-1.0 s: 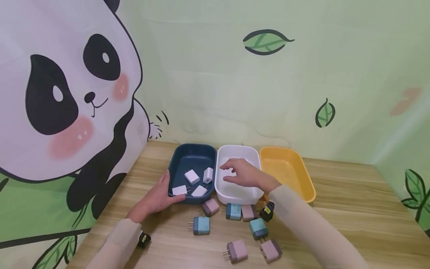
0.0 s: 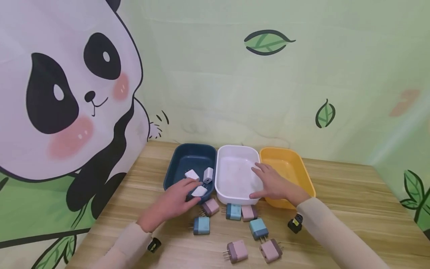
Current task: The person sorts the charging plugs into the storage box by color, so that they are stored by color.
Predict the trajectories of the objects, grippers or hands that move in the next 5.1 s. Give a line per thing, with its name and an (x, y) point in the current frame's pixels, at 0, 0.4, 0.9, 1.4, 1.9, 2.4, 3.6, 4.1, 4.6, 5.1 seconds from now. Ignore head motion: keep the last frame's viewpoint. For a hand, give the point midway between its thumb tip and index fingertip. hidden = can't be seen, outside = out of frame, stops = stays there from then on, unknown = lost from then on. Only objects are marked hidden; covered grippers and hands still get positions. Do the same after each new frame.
pink charging plug: (210, 207) (210, 207) (212, 207) (214, 207) (214, 207) (215, 207) (217, 207) (219, 200) (224, 183) (230, 176)
left hand: (200, 187) (209, 199) (210, 202) (212, 206) (212, 207) (214, 203) (214, 202) (216, 194) (221, 177) (228, 172)

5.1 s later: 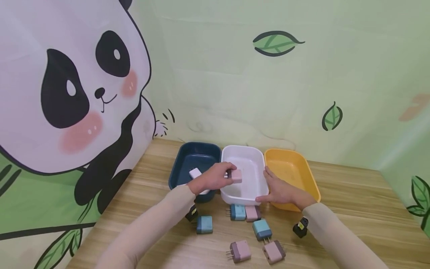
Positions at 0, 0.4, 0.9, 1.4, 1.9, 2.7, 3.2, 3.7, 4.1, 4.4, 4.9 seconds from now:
pink charging plug: (234, 176) (235, 172) (233, 168) (234, 166) (235, 165) (238, 174) stops
left hand: (232, 172) (232, 168) (230, 165) (232, 163) (233, 162) (229, 171) (239, 205) (242, 232) (242, 242) stops

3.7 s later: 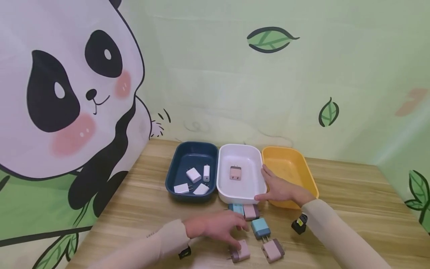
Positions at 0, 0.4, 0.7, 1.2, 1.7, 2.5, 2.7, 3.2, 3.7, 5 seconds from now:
pink charging plug: (241, 251) (241, 250) (241, 250) (240, 249) (238, 243) (235, 219) (233, 214) (234, 198) (236, 188) (236, 186)
left hand: (240, 231) (240, 241) (239, 242) (238, 241) (235, 236) (232, 213) (231, 208) (231, 193) (233, 183) (234, 183)

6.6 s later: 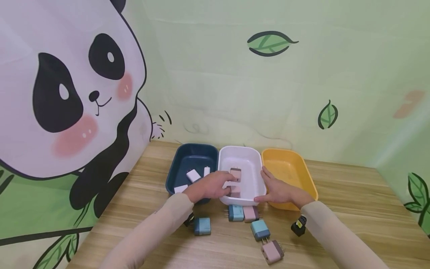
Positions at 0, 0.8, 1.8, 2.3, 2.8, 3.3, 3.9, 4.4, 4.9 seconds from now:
pink charging plug: (272, 252) (272, 252) (272, 252) (273, 252) (273, 253) (271, 255) (265, 253) (253, 239) (241, 214)
left hand: (230, 181) (244, 210) (263, 238) (266, 239) (267, 243) (266, 245) (261, 243) (250, 231) (240, 208)

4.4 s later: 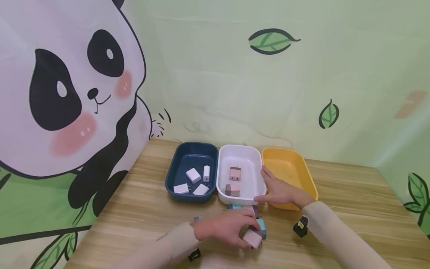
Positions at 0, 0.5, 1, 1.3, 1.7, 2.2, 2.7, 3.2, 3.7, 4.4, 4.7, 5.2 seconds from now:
pink charging plug: (253, 238) (241, 214) (231, 189) (229, 182) (229, 179) (227, 176) (225, 174) (226, 172) (226, 170) (228, 179) stops
left hand: (249, 231) (240, 207) (230, 184) (228, 178) (228, 175) (225, 172) (224, 169) (224, 168) (224, 166) (223, 168) (228, 177) (240, 202)

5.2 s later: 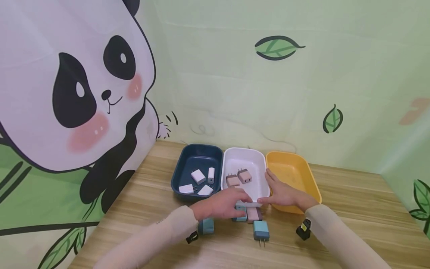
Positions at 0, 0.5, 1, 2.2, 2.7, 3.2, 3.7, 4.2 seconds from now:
pink charging plug: (254, 214) (254, 214) (255, 215) (256, 222) (257, 223) (256, 224) (254, 226) (252, 225)
blue charging plug: (261, 230) (261, 230) (261, 230) (263, 237) (265, 241) stops
left hand: (244, 203) (247, 214) (249, 212) (250, 218) stops

